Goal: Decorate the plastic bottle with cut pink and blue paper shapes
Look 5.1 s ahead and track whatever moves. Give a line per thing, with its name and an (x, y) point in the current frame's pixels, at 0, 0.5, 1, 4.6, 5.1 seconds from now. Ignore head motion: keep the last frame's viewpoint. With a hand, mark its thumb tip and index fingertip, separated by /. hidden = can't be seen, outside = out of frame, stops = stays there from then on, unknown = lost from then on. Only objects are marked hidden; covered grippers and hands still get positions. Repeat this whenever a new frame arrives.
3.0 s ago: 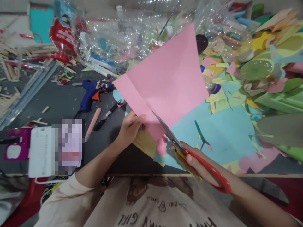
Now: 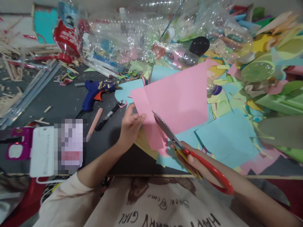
scissors with red and yellow handles: (178, 144) (173, 139) (172, 140) (203, 131) (207, 125)
large pink paper sheet: (176, 102) (175, 98) (175, 101) (182, 123) (182, 123)
pink paper strip: hidden hidden hidden (148, 128) (155, 129)
left hand: (146, 113)/(142, 106) (151, 116)/(150, 125) (150, 116)/(148, 119) (142, 113)/(142, 116) (151, 119)/(149, 110)
right hand: (183, 157)/(180, 164) (179, 145)/(178, 159) (176, 149)/(177, 158) (208, 139)/(201, 127) (215, 131)/(209, 123)

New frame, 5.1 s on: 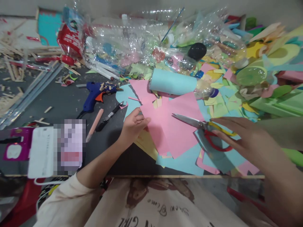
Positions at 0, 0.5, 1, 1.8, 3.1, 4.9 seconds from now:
pink paper strip: (155, 129) (165, 117) (171, 111) (169, 115) (170, 120) (176, 122)
left hand: (151, 120)/(149, 112) (152, 117)/(150, 113) (154, 118)/(145, 125) (148, 117)/(146, 116) (155, 123)/(155, 117) (159, 122)/(155, 116)
right hand: (213, 131)/(206, 124) (160, 120)/(165, 124) (175, 114)/(177, 128) (161, 118)/(157, 126) (160, 121)/(159, 126) unknown

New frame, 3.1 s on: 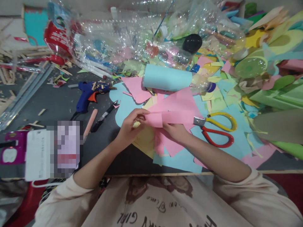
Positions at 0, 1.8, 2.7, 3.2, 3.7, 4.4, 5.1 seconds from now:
left hand: (149, 122)/(150, 116) (153, 121)/(150, 114) (150, 120)/(149, 114) (150, 121)/(149, 114) (150, 121)/(148, 113) (146, 117)/(142, 116) (148, 119)/(149, 119)

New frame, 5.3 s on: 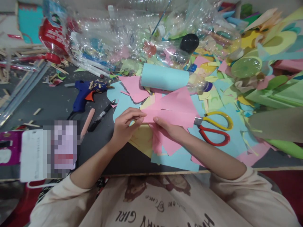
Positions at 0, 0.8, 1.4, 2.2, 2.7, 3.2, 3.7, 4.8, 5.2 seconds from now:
pink paper strip: (168, 117) (168, 117) (168, 117) (168, 117) (168, 117) (168, 117) (168, 117) (163, 107) (152, 99)
left hand: (144, 118)/(147, 117) (144, 119)/(147, 117) (145, 118)/(147, 116) (145, 117)/(147, 116) (145, 118)/(146, 115) (144, 117)/(146, 116) (145, 118)/(146, 116) (151, 125)/(150, 131) (147, 120)/(148, 117)
right hand: (152, 117)/(147, 119) (152, 117)/(150, 119) (151, 117)/(148, 119) (151, 116)/(146, 120) (151, 117)/(147, 120) (152, 117)/(147, 119) (151, 117)/(147, 120) (159, 110)/(159, 117) (155, 116)/(157, 115)

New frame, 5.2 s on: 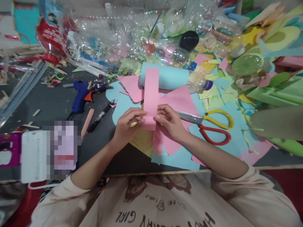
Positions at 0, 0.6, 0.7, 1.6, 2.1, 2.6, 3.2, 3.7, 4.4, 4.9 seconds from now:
scissors with red and yellow handles: (199, 120) (196, 120) (199, 120) (201, 120) (188, 122) (184, 122) (184, 123) (185, 124) (213, 115) (208, 111)
pink paper strip: (151, 98) (143, 96) (144, 96) (144, 96) (149, 101) (150, 100) (152, 98) (152, 97) (144, 99) (151, 98)
left hand: (147, 120)/(148, 117) (146, 119)/(147, 111) (145, 120)/(148, 111) (147, 121)/(147, 110) (147, 125)/(152, 115) (148, 126)/(153, 116) (148, 126)/(153, 116) (148, 127)/(154, 115) (142, 116)/(145, 109) (146, 120)/(149, 116)
right hand: (155, 116)/(157, 114) (196, 114)/(190, 109) (209, 126)/(199, 115) (205, 125)/(198, 118) (187, 132)/(185, 122) (181, 132)/(180, 124) (184, 130)/(181, 125) (186, 128)/(182, 124) (219, 119)/(210, 112) (163, 121)/(155, 112)

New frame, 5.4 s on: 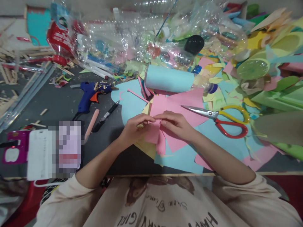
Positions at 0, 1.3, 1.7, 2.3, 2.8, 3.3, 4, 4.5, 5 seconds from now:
pink paper strip: (156, 117) (144, 108) (151, 120) (151, 126) (150, 116) (159, 109) (159, 112) (157, 120) (155, 123)
plastic bottle wrapped in blue paper with purple cap: (177, 80) (236, 98) (182, 118) (180, 120) (180, 122) (181, 122) (182, 124) (178, 121) (175, 122)
left hand: (153, 123)/(154, 123) (141, 114)/(142, 102) (151, 121)/(150, 106) (151, 122)/(154, 113) (154, 127)/(156, 112) (154, 128)/(156, 114) (156, 131)/(160, 120) (152, 127)/(153, 114) (153, 130)/(155, 114)
right hand: (160, 122)/(151, 120) (201, 111)/(193, 93) (159, 121)/(163, 114) (154, 124)/(157, 113) (157, 122)/(152, 101) (162, 106)/(157, 101) (163, 114)/(160, 105) (164, 130)/(159, 106) (163, 132)/(155, 109)

